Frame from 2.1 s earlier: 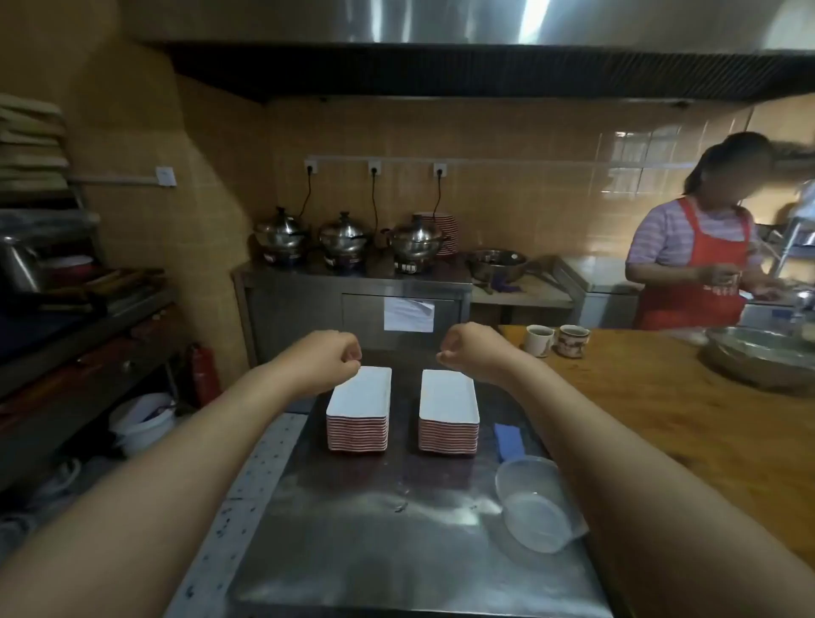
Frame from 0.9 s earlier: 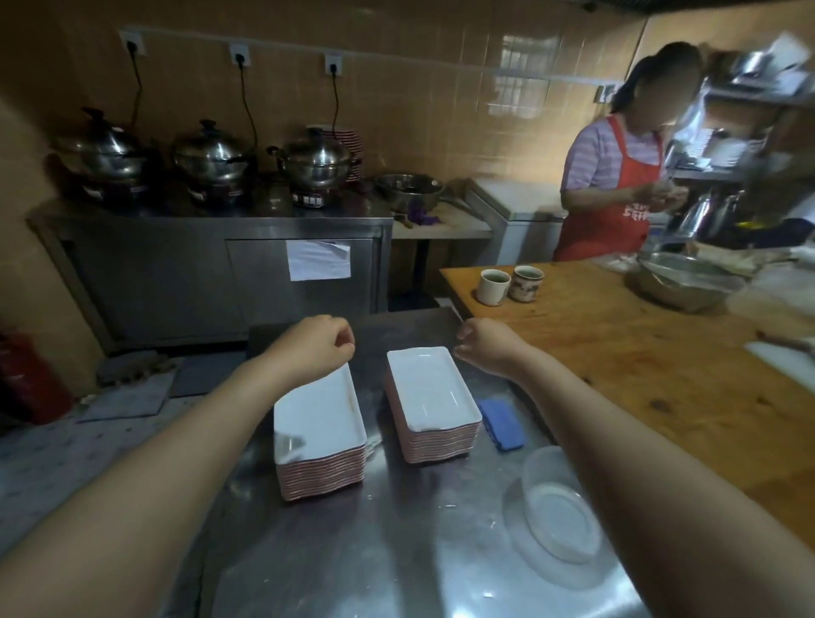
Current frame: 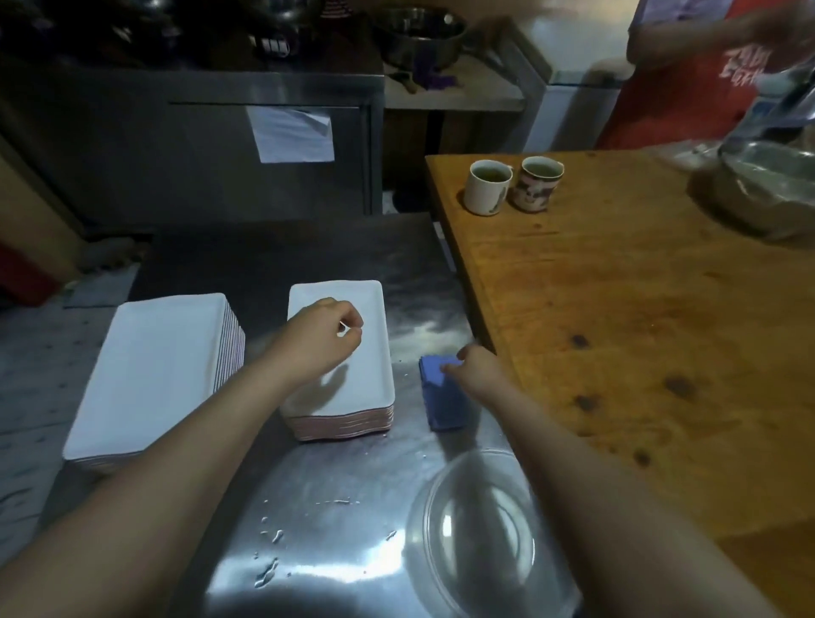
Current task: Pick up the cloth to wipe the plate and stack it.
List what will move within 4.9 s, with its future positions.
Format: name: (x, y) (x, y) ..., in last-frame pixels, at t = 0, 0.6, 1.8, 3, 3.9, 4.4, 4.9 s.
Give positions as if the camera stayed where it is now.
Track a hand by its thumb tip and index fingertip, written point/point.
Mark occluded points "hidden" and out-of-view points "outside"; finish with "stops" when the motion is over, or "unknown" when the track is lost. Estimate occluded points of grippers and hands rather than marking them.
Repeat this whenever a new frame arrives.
blue cloth: (443, 391) (444, 394) (251, 379) (202, 351) (169, 338) outside outside
white rectangular plate: (150, 373) (150, 373) (150, 373) (149, 372) (63, 359) outside outside
left hand: (354, 327)/(359, 328) (351, 337)/(353, 330) (51, 411)/(72, 399) (131, 381)/(126, 352) (60, 366)/(51, 339) outside/(11, 440) outside
right hand: (444, 364)/(458, 364) (435, 387)/(454, 384) (241, 364)/(256, 356) (209, 332)/(211, 336) (176, 311)/(181, 315) outside/(11, 405) outside/(58, 604)

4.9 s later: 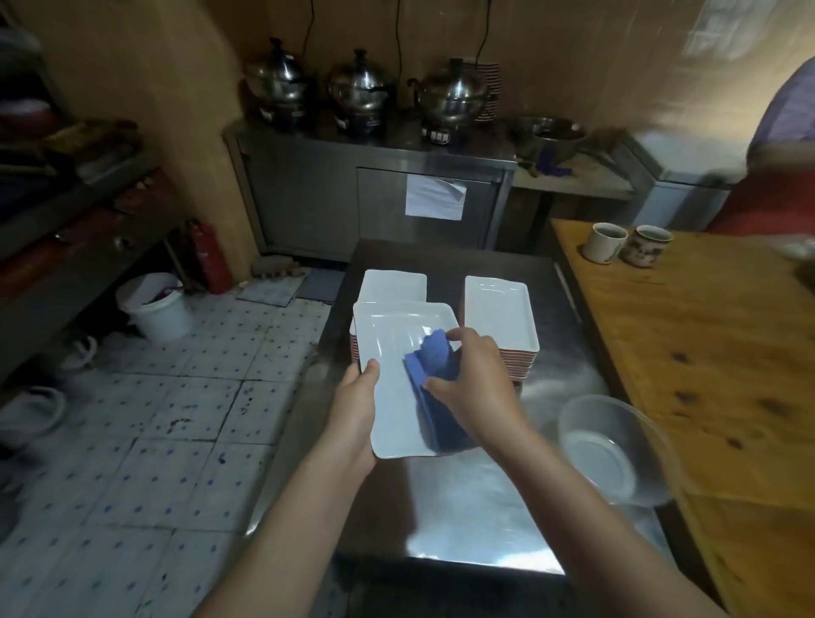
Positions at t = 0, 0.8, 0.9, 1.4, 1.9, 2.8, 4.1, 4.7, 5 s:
blue cloth: (437, 389) (371, 372) (370, 334) (388, 373) (406, 363) (421, 367) (349, 384) (402, 394) (406, 375)
white rectangular plate: (410, 378) (397, 374) (392, 375) (368, 352) (381, 345) (396, 354) (380, 353) (369, 361) (384, 374)
left hand: (377, 359)/(390, 352) (339, 334)/(364, 335) (341, 335)/(363, 331) (321, 319)/(345, 332) (339, 314)/(362, 321) (357, 323)/(379, 331) (320, 324)/(345, 339) (321, 327)/(343, 341) (338, 339)/(359, 350)
right hand: (425, 370)/(443, 328) (351, 351)/(348, 319) (358, 334)/(359, 302) (373, 367)/(376, 330) (387, 372)/(396, 327) (400, 369)/(415, 330) (331, 391)/(331, 346) (388, 398)/(396, 357) (388, 373)/(403, 335)

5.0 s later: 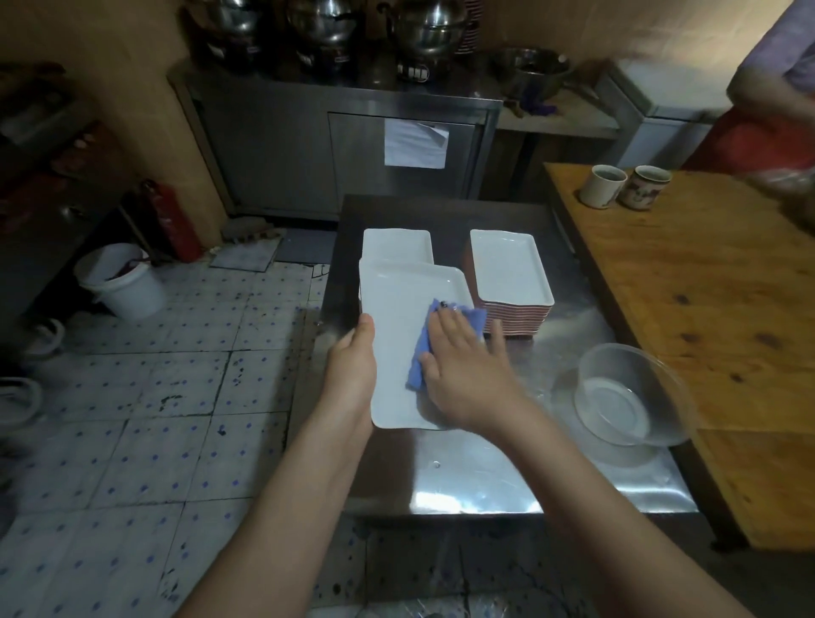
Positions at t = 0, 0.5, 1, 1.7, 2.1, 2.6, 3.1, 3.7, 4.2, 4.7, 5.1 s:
blue cloth: (442, 344) (452, 367) (400, 382) (445, 334) (444, 354) (437, 346) (448, 342) (458, 363) (448, 367) (433, 331) (437, 289)
white rectangular plate: (419, 345) (406, 345) (436, 351) (434, 360) (407, 359) (396, 357) (391, 374) (392, 421) (387, 415) (379, 433) (379, 433)
white rectangular plate: (397, 248) (397, 248) (397, 248) (397, 248) (397, 248) (397, 248) (397, 248) (397, 248) (397, 248) (397, 248) (391, 232)
left hand: (367, 312)/(390, 322) (353, 314)/(378, 322) (373, 328)/(403, 341) (374, 317)/(398, 326) (352, 323)/(377, 337) (342, 325)/(369, 338) (336, 340)/(359, 348) (358, 392)/(366, 398) (348, 399)/(341, 407) (349, 313)/(350, 324) (368, 262)/(357, 271)
right hand: (425, 344)/(432, 302) (439, 371)/(435, 323) (374, 397)/(374, 341) (429, 336)/(430, 294) (425, 357)/(428, 314) (429, 344)/(431, 315) (450, 342)/(463, 315) (456, 360)/(467, 348) (445, 363)/(455, 351) (429, 325)/(441, 317) (435, 282)/(442, 277)

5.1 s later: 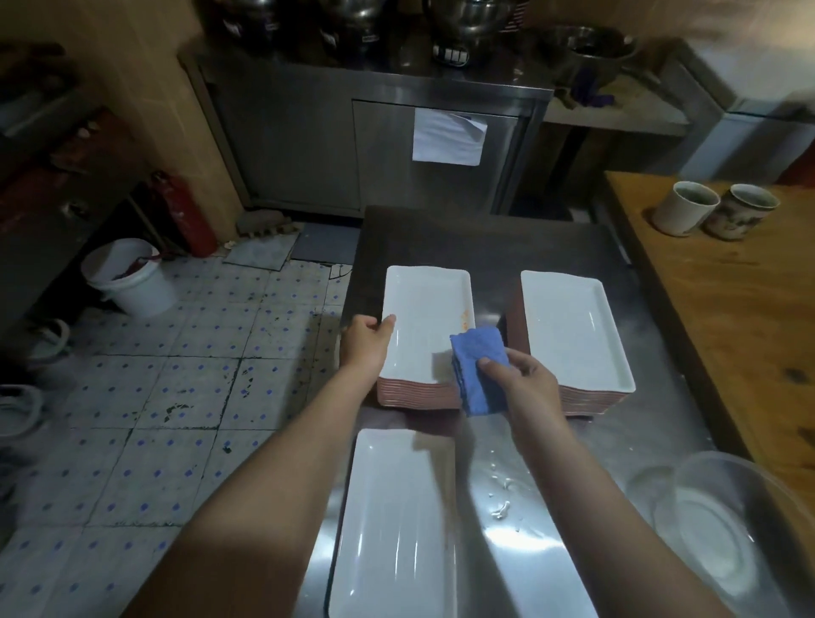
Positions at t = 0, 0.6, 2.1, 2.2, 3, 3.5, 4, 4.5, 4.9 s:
blue cloth: (481, 370) (479, 328) (396, 554) (393, 525) (586, 445) (608, 469) (579, 419) (507, 434) (532, 433)
white rectangular plate: (428, 324) (423, 302) outside outside outside outside outside outside outside
left hand: (390, 314)/(376, 321) (379, 294)/(375, 299) (345, 468)/(388, 472) (365, 481)/(409, 462) (488, 484)/(514, 491) (504, 466)/(547, 507) (522, 472)/(546, 479) (484, 468)/(504, 468) (467, 464)/(492, 464)
right hand: (479, 360)/(488, 351) (479, 316)/(483, 312) (373, 617)/(387, 476) (376, 571)/(385, 450) (583, 467)/(580, 388) (605, 488)/(599, 409) (574, 431)/(576, 368) (515, 443)/(492, 375) (525, 453)/(520, 383)

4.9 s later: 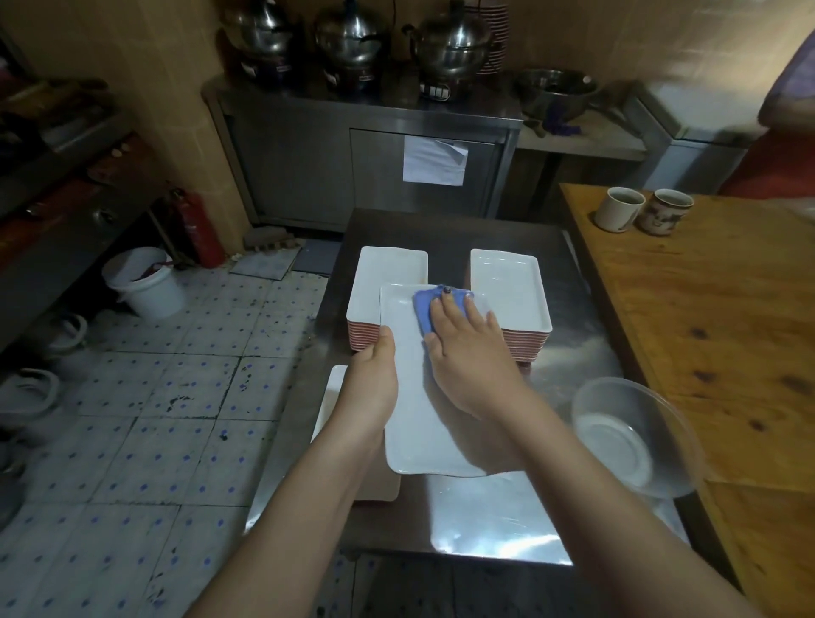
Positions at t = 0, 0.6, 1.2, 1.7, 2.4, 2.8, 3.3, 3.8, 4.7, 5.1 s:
blue cloth: (438, 319) (413, 403) (449, 392) (416, 306) (447, 377) (452, 377) (479, 330) (438, 376) (404, 364) (404, 326)
white rectangular plate: (450, 380) (427, 361) (424, 369) (472, 388) (423, 364) (426, 358) (443, 367) (364, 420) (360, 428) (358, 431)
left hand: (384, 321)/(409, 338) (359, 315)/(387, 331) (365, 316)/(390, 342) (397, 323)/(417, 340) (364, 312)/(389, 337) (366, 309)/(389, 333) (377, 315)/(403, 332) (331, 377)/(348, 395) (333, 403)/(313, 402) (351, 286)/(345, 297)
right hand: (430, 327)/(433, 289) (415, 415)/(405, 362) (451, 402)/(443, 347) (409, 325)/(404, 280) (448, 377)/(444, 332) (444, 387)/(443, 340) (464, 329)/(483, 292) (430, 361)/(455, 345) (399, 350)/(419, 337) (401, 313)/(419, 301)

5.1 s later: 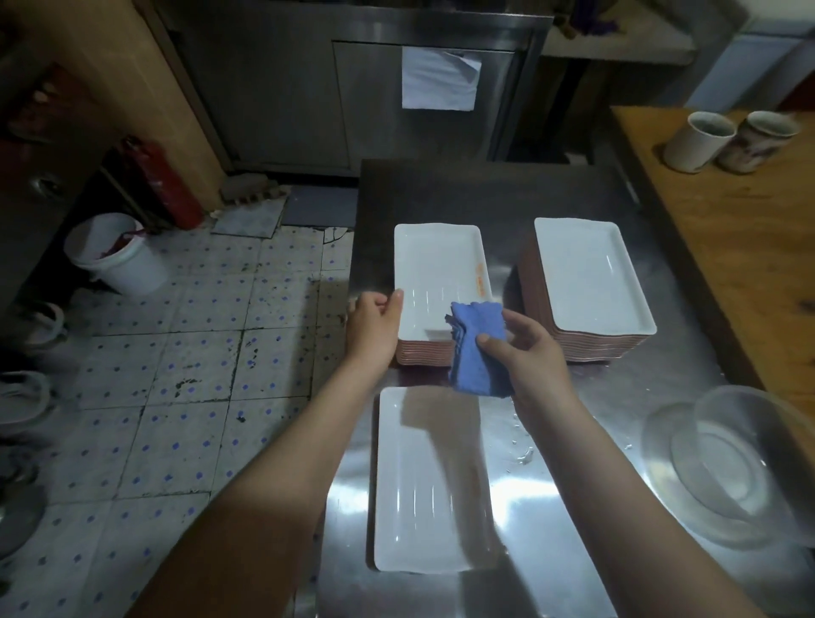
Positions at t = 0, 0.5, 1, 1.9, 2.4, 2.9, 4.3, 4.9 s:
blue cloth: (479, 348) (487, 332) (516, 290) (554, 429) (612, 397) (568, 352) (570, 372) (542, 501)
white rectangular plate: (441, 280) (436, 274) (458, 254) (704, 493) (729, 543) (755, 541) (725, 543) (713, 524)
left hand: (396, 290)/(385, 300) (395, 273)/(389, 280) (407, 249)/(405, 257) (529, 381)/(553, 379) (527, 412)/(561, 427) (571, 422)/(569, 406) (540, 418)/(563, 418) (465, 398)/(531, 411)
right hand: (477, 335)/(494, 310) (486, 320)/(501, 298) (521, 275)/(535, 250) (552, 433)/(532, 355) (613, 397)/(607, 326) (565, 370)/(552, 301) (564, 377)/(558, 312) (546, 530)/(498, 430)

